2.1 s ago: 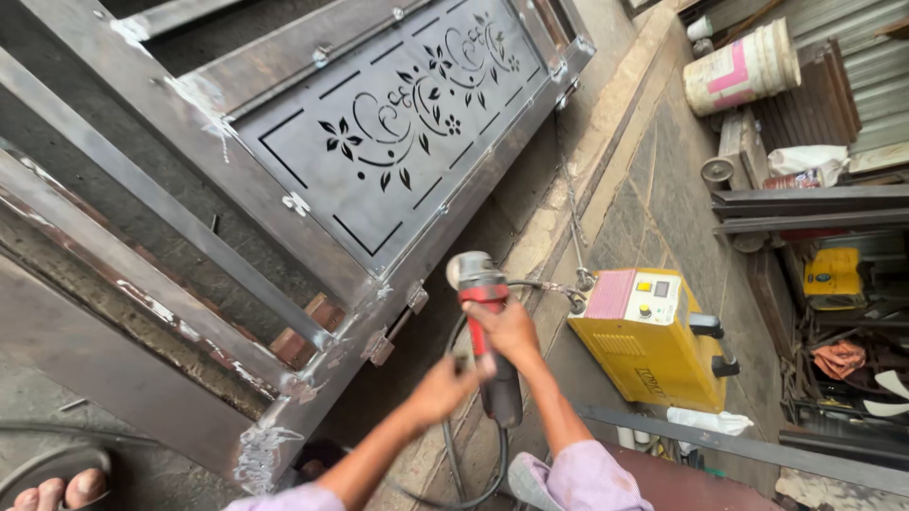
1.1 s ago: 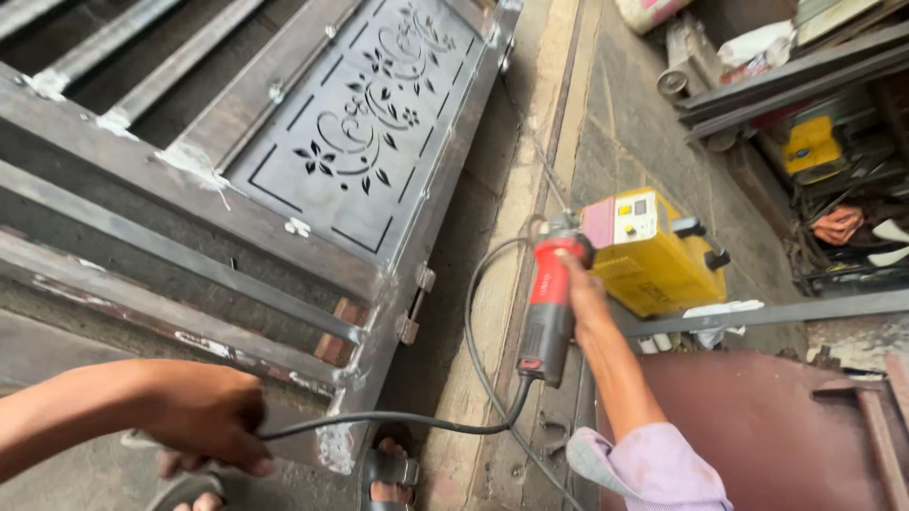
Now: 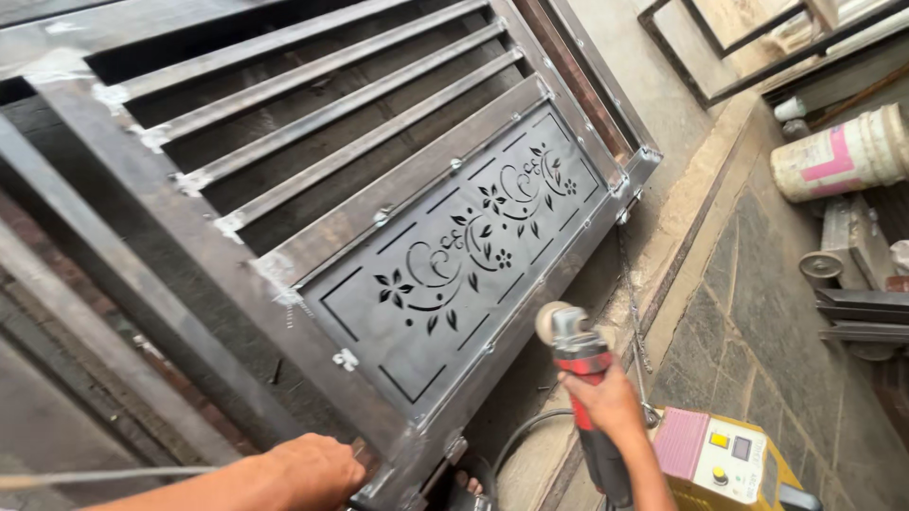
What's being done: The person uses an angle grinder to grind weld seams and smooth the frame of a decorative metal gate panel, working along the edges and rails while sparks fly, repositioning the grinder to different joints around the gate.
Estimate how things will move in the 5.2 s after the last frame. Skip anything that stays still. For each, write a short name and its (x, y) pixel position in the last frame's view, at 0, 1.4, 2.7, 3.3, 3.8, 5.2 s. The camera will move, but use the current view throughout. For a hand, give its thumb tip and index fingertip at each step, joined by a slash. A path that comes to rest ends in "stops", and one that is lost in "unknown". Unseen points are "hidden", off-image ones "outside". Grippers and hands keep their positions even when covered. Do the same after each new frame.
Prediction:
red and black corded angle grinder: (592, 397) (439, 233) (450, 230) stops
left hand: (336, 499)/(329, 491) (393, 279)/(399, 292) (436, 191)/(438, 232) (439, 186)/(433, 227) (433, 189)/(435, 222) (430, 188)/(433, 227)
right hand: (565, 378)/(592, 359) (399, 237)/(419, 170) (433, 217)/(434, 172) (435, 215)/(442, 171) stops

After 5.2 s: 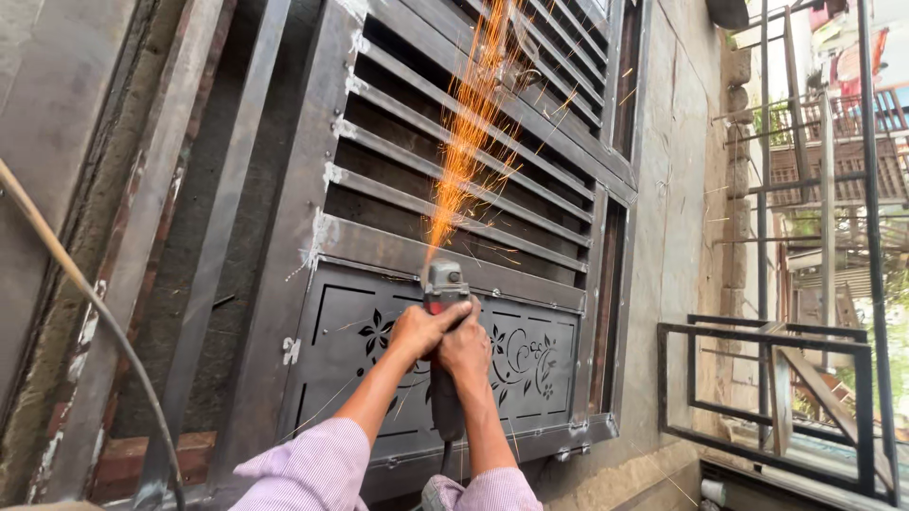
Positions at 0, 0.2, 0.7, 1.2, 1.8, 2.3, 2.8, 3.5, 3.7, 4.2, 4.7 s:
red and black corded angle grinder: (446, 343) (443, 347) (448, 350) (450, 344) (451, 337) (474, 449) outside outside outside outside outside
left hand: (473, 302)/(438, 332) (471, 303)/(439, 326) (477, 308)/(436, 332) (480, 300)/(441, 329) (485, 292)/(440, 322) (508, 431)/(468, 448) outside outside outside outside outside
right hand: (439, 321)/(478, 295) (438, 326)/(473, 297) (440, 327)/(479, 299) (443, 315)/(478, 301) (446, 310)/(483, 285) (473, 440)/(492, 429) outside/(442, 499) outside/(435, 497) outside/(435, 492) outside/(444, 484) outside/(442, 490)

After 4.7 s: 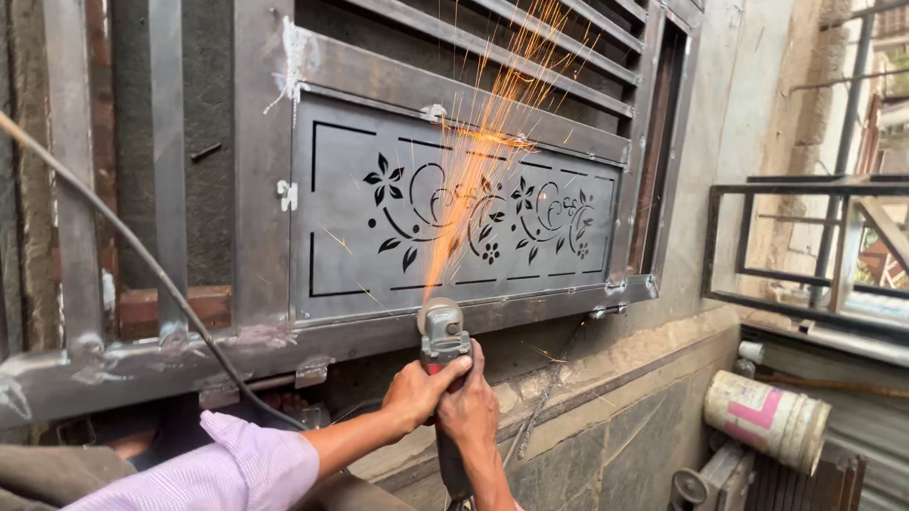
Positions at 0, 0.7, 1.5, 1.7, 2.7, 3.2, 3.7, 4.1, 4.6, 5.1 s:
red and black corded angle grinder: (449, 389) (450, 390) (448, 389) (451, 387) (456, 369) (528, 379) (511, 365) (518, 358) (521, 357) (522, 349)
left hand: (464, 361)/(447, 386) (465, 360)/(449, 382) (463, 362)/(445, 375) (465, 363)/(445, 378) (475, 357)/(451, 373) (556, 360)/(536, 376) (532, 346)/(512, 359) (535, 342)/(517, 352) (540, 340)/(525, 354) (541, 335)/(526, 352)
right hand: (439, 371)/(475, 337) (440, 371)/(474, 336) (438, 373)/(475, 336) (439, 373)/(476, 337) (452, 366)/(484, 333) (524, 361)/(555, 341) (509, 351)/(534, 323) (511, 347)/(537, 318) (513, 346)/(538, 318) (517, 340)/(541, 313)

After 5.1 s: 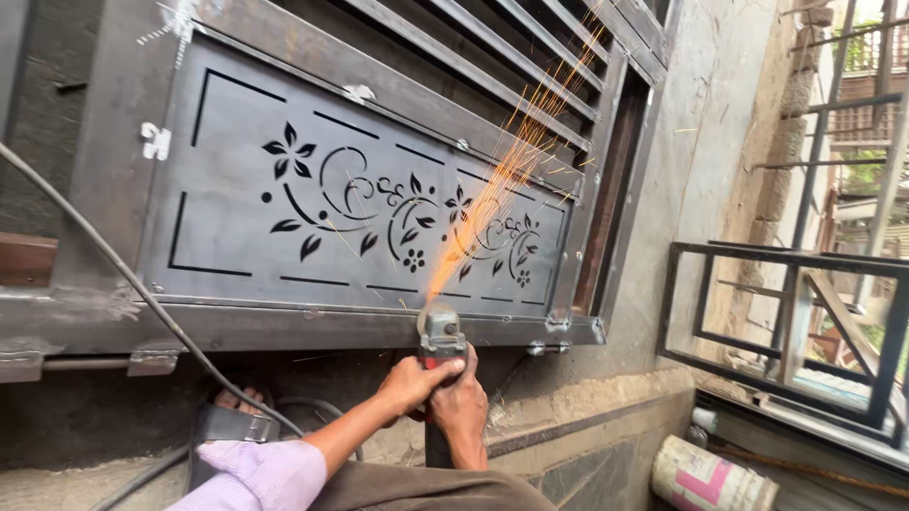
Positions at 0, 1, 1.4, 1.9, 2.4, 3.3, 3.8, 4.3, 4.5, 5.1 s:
red and black corded angle grinder: (440, 376) (440, 379) (444, 373) (437, 373) (449, 361) (605, 250) (715, 366) (657, 348) (622, 320) (499, 234)
left hand: (460, 362)/(445, 381) (458, 364)/(444, 382) (461, 359)/(439, 381) (456, 359)/(445, 367) (456, 352)/(432, 376) (492, 32)/(435, 28) (721, 390)/(660, 358) (706, 295)/(684, 327) (667, 280)/(647, 307) (519, 161)/(528, 190)
right hand: (437, 366)/(469, 339) (437, 371)/(468, 344) (437, 365)/(472, 338) (435, 365)/(467, 339) (443, 343)/(477, 339) (683, 239)/(649, 213) (778, 333)/(743, 315) (655, 309)/(666, 319) (618, 316)/(617, 302) (490, 208)/(517, 195)

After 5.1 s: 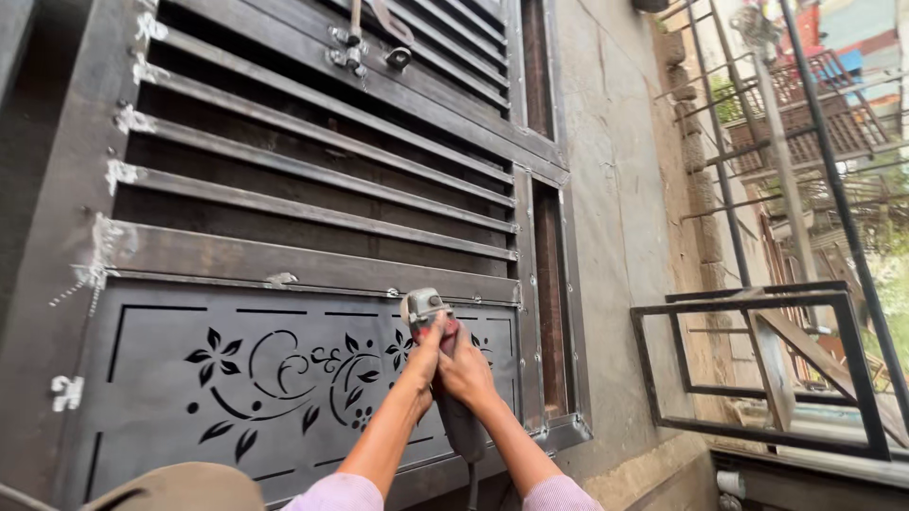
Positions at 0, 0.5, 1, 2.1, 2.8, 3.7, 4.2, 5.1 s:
red and black corded angle grinder: (445, 369) (429, 343) (428, 353) (433, 350) stops
left hand: (442, 304)/(462, 321) (432, 290)/(446, 316) (432, 297)/(428, 328) (430, 298)/(425, 339) stops
right hand: (432, 344)/(457, 322) (419, 323)/(446, 302) (410, 329)/(443, 309) (418, 331)/(448, 307) (422, 334)/(452, 310) stops

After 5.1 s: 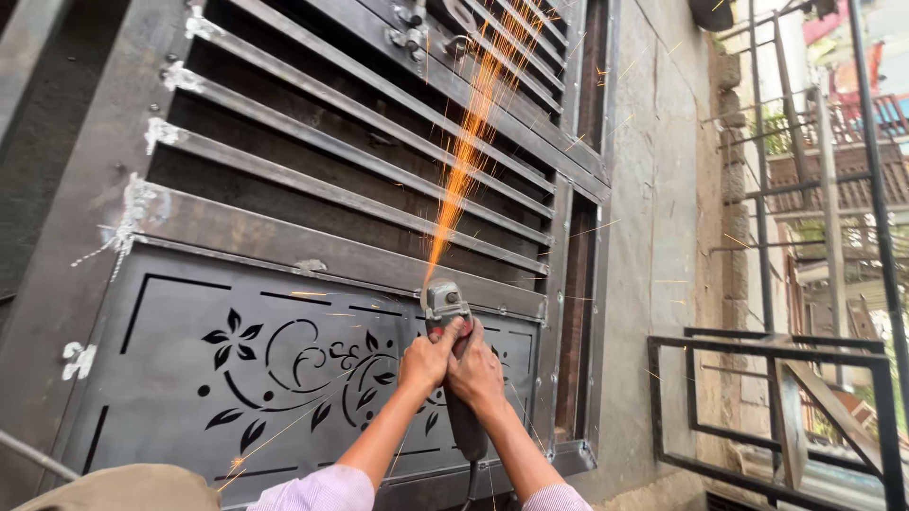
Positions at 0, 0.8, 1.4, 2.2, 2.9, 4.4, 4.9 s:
red and black corded angle grinder: (456, 363) (457, 356) outside outside outside outside outside
left hand: (466, 312)/(441, 350) (469, 300)/(452, 342) outside outside outside outside outside
right hand: (443, 342)/(477, 316) (446, 326)/(474, 308) (516, 504)/(539, 492) outside outside outside outside

